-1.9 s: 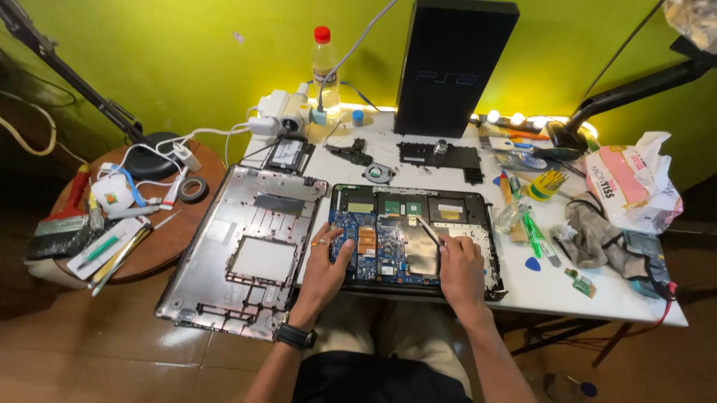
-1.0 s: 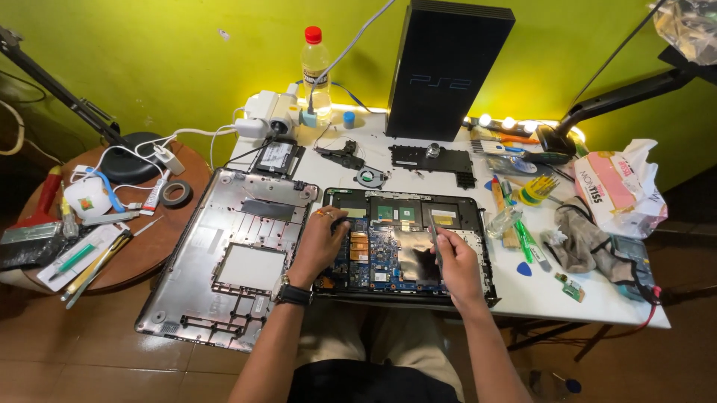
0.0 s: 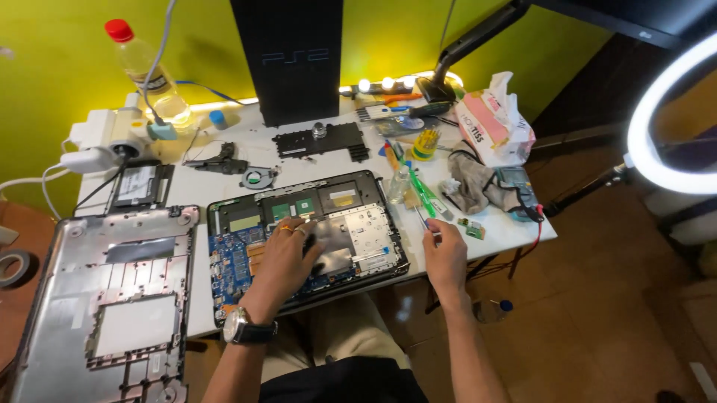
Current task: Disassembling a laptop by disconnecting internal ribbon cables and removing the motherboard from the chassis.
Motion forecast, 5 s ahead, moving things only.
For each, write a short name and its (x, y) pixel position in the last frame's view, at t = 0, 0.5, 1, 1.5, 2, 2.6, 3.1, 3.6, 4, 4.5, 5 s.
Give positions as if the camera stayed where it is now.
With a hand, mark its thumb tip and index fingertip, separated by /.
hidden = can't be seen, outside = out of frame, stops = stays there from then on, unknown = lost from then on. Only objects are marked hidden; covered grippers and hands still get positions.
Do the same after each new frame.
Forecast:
metal tweezers: (425, 222) (420, 230) (414, 239) (414, 239) (414, 239) (403, 230) (394, 223) (280, 225) (272, 220) (275, 219) (281, 219)
left hand: (324, 245)/(314, 225) (334, 249)/(332, 224) (216, 258)/(215, 245) (211, 254)/(211, 241) (219, 236)/(217, 225) (260, 228)/(258, 223) (253, 232)/(254, 225) (255, 231)/(255, 225) (254, 231)/(257, 224) (252, 229)/(256, 223) (271, 222)/(269, 217)
right hand: (429, 233)/(428, 223) (403, 224)/(405, 216) (306, 252)/(302, 237) (320, 248)/(313, 240) (318, 239)/(310, 229) (403, 226)/(406, 215) (403, 233)/(408, 228) (301, 224)/(299, 218) (296, 220)/(292, 218) (293, 214)/(292, 214) (302, 212)/(301, 210)

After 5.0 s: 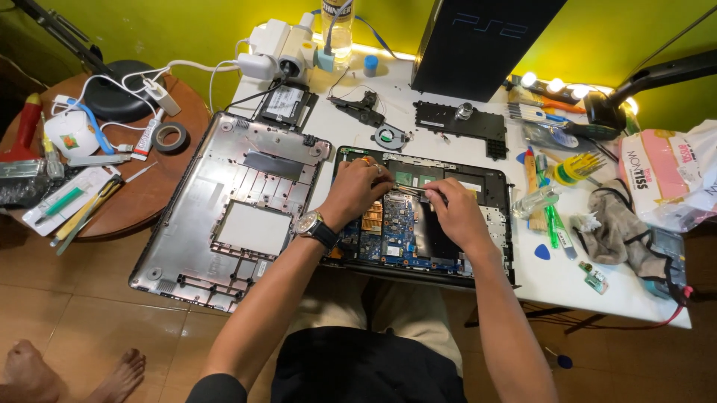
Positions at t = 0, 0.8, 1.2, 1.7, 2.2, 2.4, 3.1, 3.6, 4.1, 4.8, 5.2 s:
metal tweezers: (412, 190) (429, 197) (429, 196) (424, 192) (424, 194) (426, 197) (424, 195) (432, 208) (429, 204) (431, 210) (423, 201)
left hand: (392, 186)/(391, 181) (391, 183)/(388, 181) (392, 183)/(390, 180) (390, 186)/(389, 182) (392, 186)/(394, 176) (395, 185)/(395, 185) (397, 186)/(407, 178) stops
right hand: (427, 190)/(425, 187) (432, 199)/(433, 196) (426, 200)/(424, 195) (421, 198)/(422, 195) (426, 197)/(427, 196) (434, 202)/(434, 199) (428, 199)/(428, 195) (436, 214)/(435, 208) (431, 209)/(427, 203) (436, 217)/(435, 210) (420, 207)/(420, 200)

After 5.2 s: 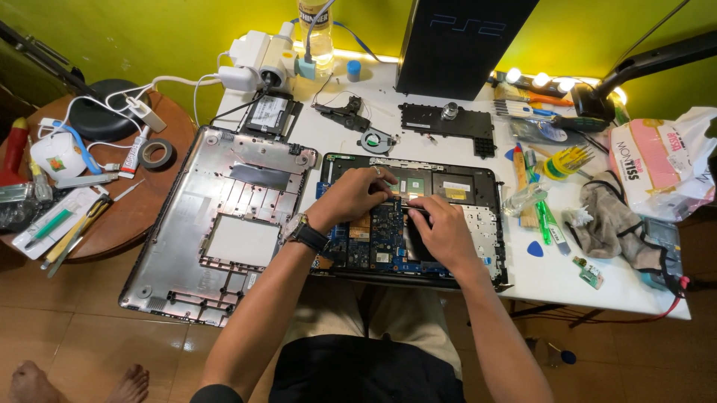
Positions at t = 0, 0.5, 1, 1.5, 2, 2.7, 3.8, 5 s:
right hand: (409, 211)/(409, 204) (412, 207)/(411, 204) (416, 207)/(414, 202) (417, 209)/(417, 203) (423, 213)/(422, 206) (422, 211)/(421, 204) (418, 207)/(419, 204) (424, 214)/(423, 209)

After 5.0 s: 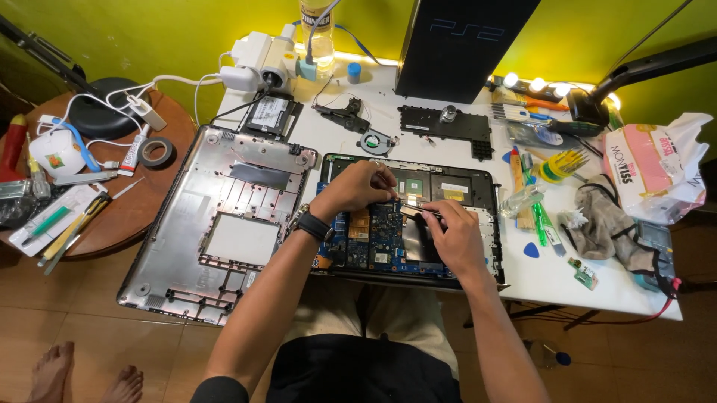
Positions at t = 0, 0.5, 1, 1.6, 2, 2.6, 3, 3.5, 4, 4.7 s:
metal tweezers: (417, 207) (416, 211) (414, 212) (416, 208) (415, 183) (410, 179) (403, 182) (397, 182) (420, 201) (415, 208)
left hand: (392, 199)/(397, 188) (392, 193)/(399, 185) (391, 193)/(397, 187) (389, 198)/(398, 187) (388, 199)/(397, 188) (386, 198)/(394, 195) (386, 193)/(391, 189) (386, 208)/(384, 193) (340, 204)/(344, 189) (342, 202)/(344, 188)
right hand: (423, 214)/(423, 210) (423, 208)/(424, 208) (425, 213)/(423, 216) (427, 212)/(426, 214) (417, 195)/(414, 197) (414, 185)/(411, 189) (410, 193)/(409, 196) (402, 190)/(404, 192) (421, 206)/(419, 206) (422, 216)/(421, 215)

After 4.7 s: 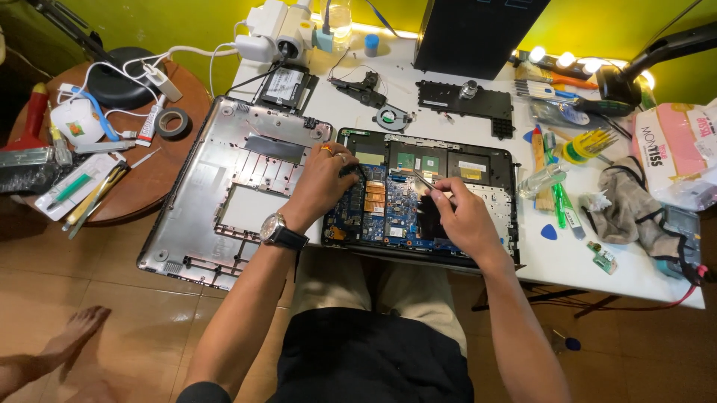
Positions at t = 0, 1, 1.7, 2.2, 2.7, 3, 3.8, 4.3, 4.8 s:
metal tweezers: (429, 185) (438, 237) (438, 240) (439, 239) (450, 235) (451, 235) (453, 236) (440, 238) (444, 226)
left hand: (355, 177)/(357, 163) (355, 212)/(359, 180) (333, 204)/(343, 180) (328, 207)/(339, 178) (326, 223)/(339, 177) (326, 233)/(339, 176) (323, 233)/(339, 176) (333, 238)/(341, 179) (333, 238)/(347, 182)
right hand: (436, 193)/(435, 192) (440, 245)/(438, 234) (439, 247)/(437, 236) (439, 245)/(437, 234) (438, 244)/(436, 240) (437, 247)/(436, 240) (436, 245)/(437, 241) (433, 245)/(434, 240) (438, 227)/(439, 225)

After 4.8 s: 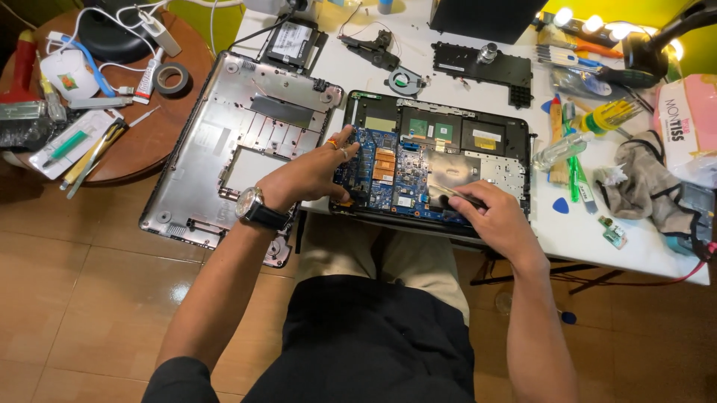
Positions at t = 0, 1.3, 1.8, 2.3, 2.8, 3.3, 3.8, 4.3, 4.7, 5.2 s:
metal tweezers: (457, 195) (456, 178) (446, 155) (440, 149) (444, 158) (433, 129) (387, 122) (381, 125) (377, 122) (372, 122)
left hand: (344, 203)/(358, 146) (363, 147)/(366, 123) (366, 144)/(371, 127) (365, 141)/(373, 129) (366, 142)/(372, 127) (354, 143)/(355, 123) stops
right hand: (452, 196)/(451, 194) (464, 181)/(463, 179) (454, 155)/(450, 151) (446, 150)/(440, 148) (455, 153)/(450, 152) (447, 131)/(440, 127) (394, 123)/(387, 119) (390, 124)/(384, 121) (387, 121)/(384, 116) (382, 122)/(378, 118)

